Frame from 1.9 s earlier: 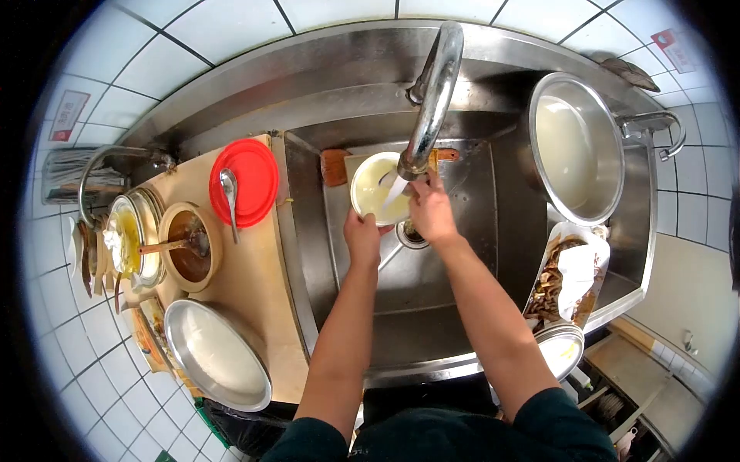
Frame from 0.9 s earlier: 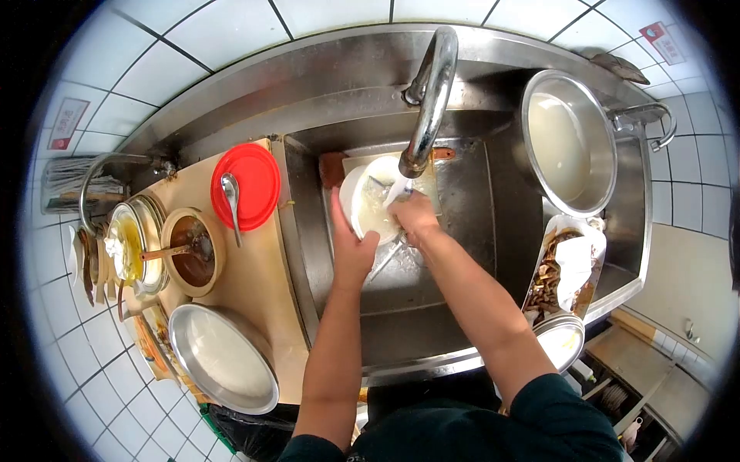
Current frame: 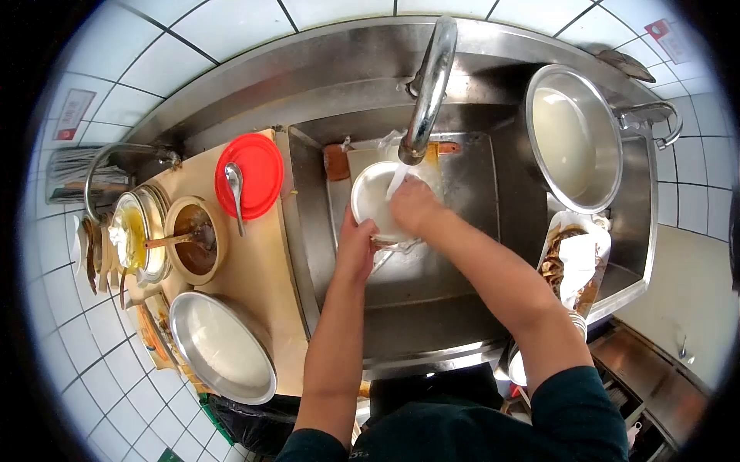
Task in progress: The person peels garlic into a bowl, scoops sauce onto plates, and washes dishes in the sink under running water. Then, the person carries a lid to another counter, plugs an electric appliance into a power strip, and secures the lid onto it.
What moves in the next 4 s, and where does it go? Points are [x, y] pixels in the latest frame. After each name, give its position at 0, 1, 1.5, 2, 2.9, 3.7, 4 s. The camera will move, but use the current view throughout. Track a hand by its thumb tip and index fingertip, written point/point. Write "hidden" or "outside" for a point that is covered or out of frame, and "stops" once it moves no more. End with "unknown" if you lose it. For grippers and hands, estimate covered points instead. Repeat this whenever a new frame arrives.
white plastic bowl: [391, 203] [375, 195] [387, 221] [388, 194] [386, 213] [382, 196] [394, 175]
beige dishcloth: hidden hidden [396, 193] [425, 195] [402, 179] [370, 155] [370, 155]
left hand: [377, 228]/[369, 197] [379, 200]/[349, 179] [368, 243]/[366, 219] [379, 223]/[361, 195] [356, 223]/[355, 180] [358, 212]/[354, 175] [393, 190]/[382, 155]
right hand: [397, 204]/[395, 192] [386, 192]/[368, 195] [395, 195]/[395, 181] [426, 195]/[424, 185] [403, 190]/[410, 173] [414, 182]/[425, 163] [422, 160]/[401, 157]

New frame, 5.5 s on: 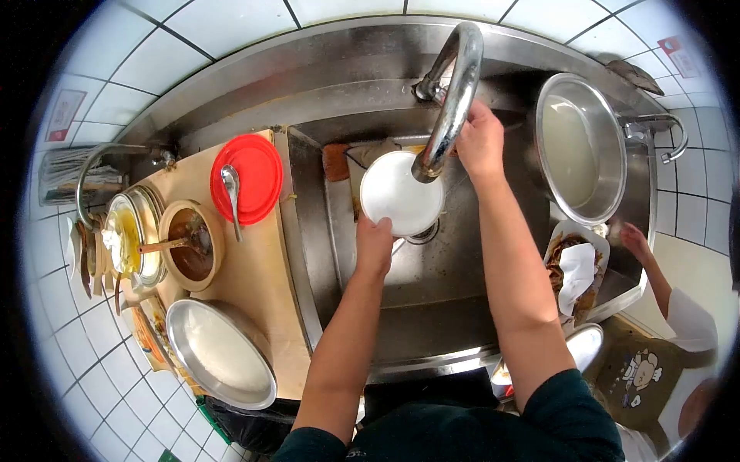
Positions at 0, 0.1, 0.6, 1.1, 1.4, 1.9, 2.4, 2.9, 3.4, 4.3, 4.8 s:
white plastic bowl: [401, 193] [398, 192] [411, 199] [420, 213] [418, 226] [407, 256] [484, 300] [569, 426] [534, 457] [684, 381] [637, 261]
red plastic lid: [246, 179] [246, 179] [246, 179] [246, 176] [230, 171] [291, 245] [335, 317] [363, 424] [381, 461] outside [550, 419]
metal spoon: [232, 196] [232, 196] [232, 196] [236, 188] [231, 179] hidden hidden hidden hidden hidden hidden
metal faucet handle: [466, 113] [464, 112] [453, 104] [441, 97] [441, 97] [441, 97] [441, 97] [441, 97] [441, 97] hidden hidden
left hand: [390, 220]/[387, 196] [385, 223]/[378, 198] [338, 219]/[295, 196] [275, 203]/[252, 191] [251, 197]/[244, 201] [267, 283]/[286, 272] [323, 351]/[325, 339] outside/[367, 458] outside outside [549, 443]/[543, 435]
right hand: [446, 105]/[452, 98] [458, 109]/[462, 101] [401, 217]/[395, 217] [417, 233]/[412, 234] [430, 255]/[423, 253] [434, 278]/[430, 270] [504, 300]/[500, 281] [579, 408]/[561, 438] [555, 439]/[532, 461] [705, 365]/[714, 351] [656, 247]/[651, 233]

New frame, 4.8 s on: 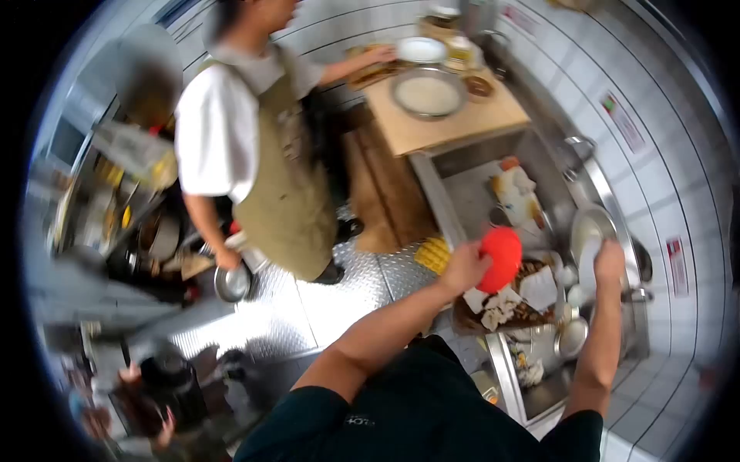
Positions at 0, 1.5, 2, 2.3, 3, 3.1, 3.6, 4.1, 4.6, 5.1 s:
white plastic bowl: [591, 263] [207, 294] [223, 259] [222, 278] [153, 307] [141, 318] [118, 347] [109, 342] [95, 354] [88, 337]
red plastic lid: [498, 259] [187, 356] [182, 379] [173, 388] [187, 405] [182, 405] [163, 405] [103, 376] [107, 383] [96, 367]
left hand: [490, 258]/[492, 250] [182, 363]/[183, 361] [180, 385]/[181, 384] [170, 391]/[173, 392] [185, 405]/[189, 408] [187, 403]/[191, 407] [161, 404]/[164, 407] [101, 377]/[102, 377] [106, 386]/[107, 385] [95, 369]/[95, 369]
right hand: [606, 251]/[606, 241] [197, 285]/[197, 284] [209, 255]/[212, 253] [213, 265]/[216, 264] [146, 301]/[148, 301] [135, 313]/[136, 313] [112, 343]/[112, 342] [104, 338]/[104, 337] [91, 350]/[90, 350] [85, 335]/[86, 333]

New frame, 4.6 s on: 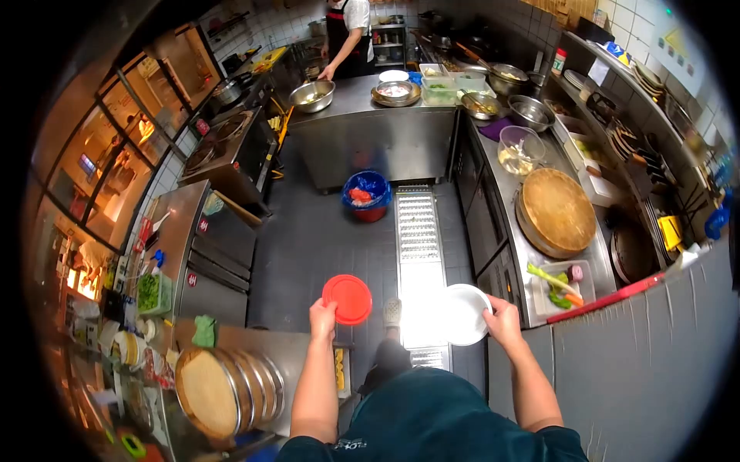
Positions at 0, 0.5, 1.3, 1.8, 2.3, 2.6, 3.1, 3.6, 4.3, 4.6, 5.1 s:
white plastic bowl: [464, 314] [512, 213] [579, 205] stops
red plastic lid: [347, 299] [397, 182] [531, 142] [561, 171] [557, 181] stops
metal spoon: hidden hidden [519, 134] [564, 170] [560, 184] stops
translucent food chopper lid: hidden hidden [546, 146] [546, 146] [546, 146] [546, 146] [546, 146] [542, 152] [547, 152] [560, 140] [528, 138]
left hand: [335, 303]/[336, 299] [391, 177]/[392, 178] [526, 134]/[530, 133] [552, 165]/[558, 167] [548, 168]/[556, 166] [516, 132]/[521, 121] [536, 120]/[537, 117] [546, 162]/[555, 154] [548, 160]/[560, 160] [554, 140]/[570, 144] [521, 135]/[537, 135]
right hand: [487, 311]/[484, 296] [527, 218]/[528, 215] [587, 210]/[587, 212] [578, 231]/[588, 246] [568, 228]/[580, 236] [574, 216]/[587, 220] [586, 200]/[599, 199] [588, 225]/[603, 228] [588, 221]/[603, 221] [585, 213]/[598, 213] [558, 180]/[567, 175]

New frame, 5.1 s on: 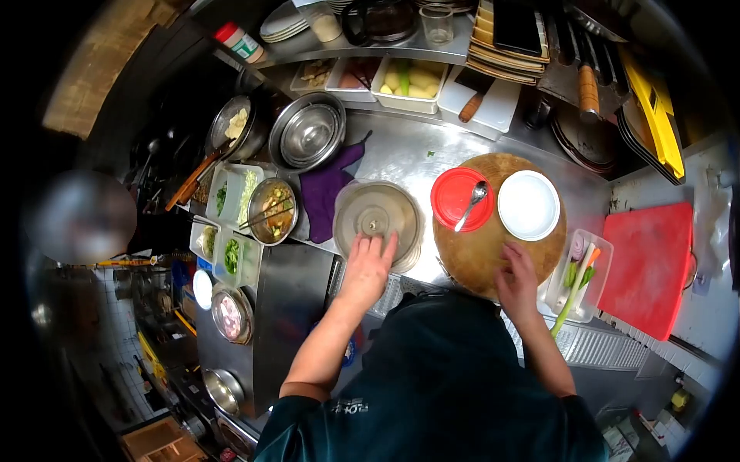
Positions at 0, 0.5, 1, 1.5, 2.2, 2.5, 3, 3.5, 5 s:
left hand: [382, 264]/[392, 231] [371, 270]/[382, 241] [369, 270]/[384, 243] [372, 253]/[347, 225] [353, 334]/[330, 328] [421, 425]/[425, 428] [443, 409]/[447, 409] [427, 423]/[429, 425] [389, 272]/[394, 270]
right hand: [500, 270]/[503, 247] [435, 282]/[434, 256] [443, 278]/[442, 252] [444, 281]/[446, 255] [370, 281]/[339, 255] [357, 304]/[323, 290] [341, 368]/[346, 362] [355, 327]/[369, 325] [480, 303]/[474, 278]

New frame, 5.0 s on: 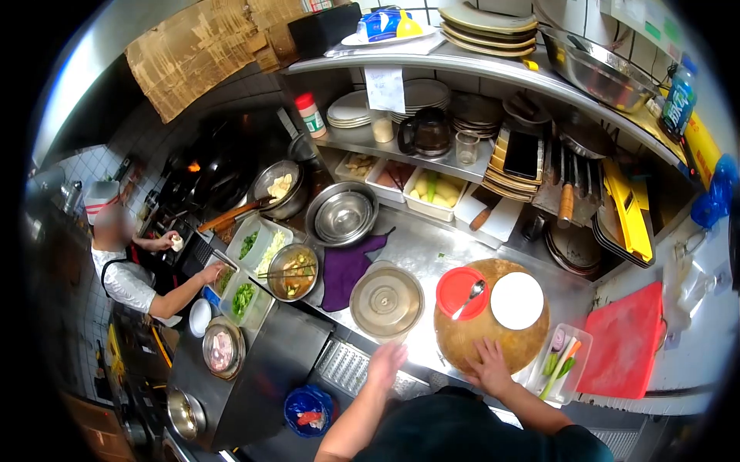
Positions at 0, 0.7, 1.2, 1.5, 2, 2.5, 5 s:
translucent food chopper lid: [387, 300] [371, 306] [381, 341] [463, 403] outside outside hidden
clear chopper bowl with garlic: [387, 305] [370, 311] [384, 345] [466, 411] outside outside hidden
left hand: [391, 343]/[394, 343] [345, 332]/[351, 327] [340, 363]/[354, 353] [417, 434]/[430, 424] outside outside unknown
right hand: [466, 379]/[464, 356] [453, 383]/[467, 363] outside/[457, 459] outside outside outside unknown

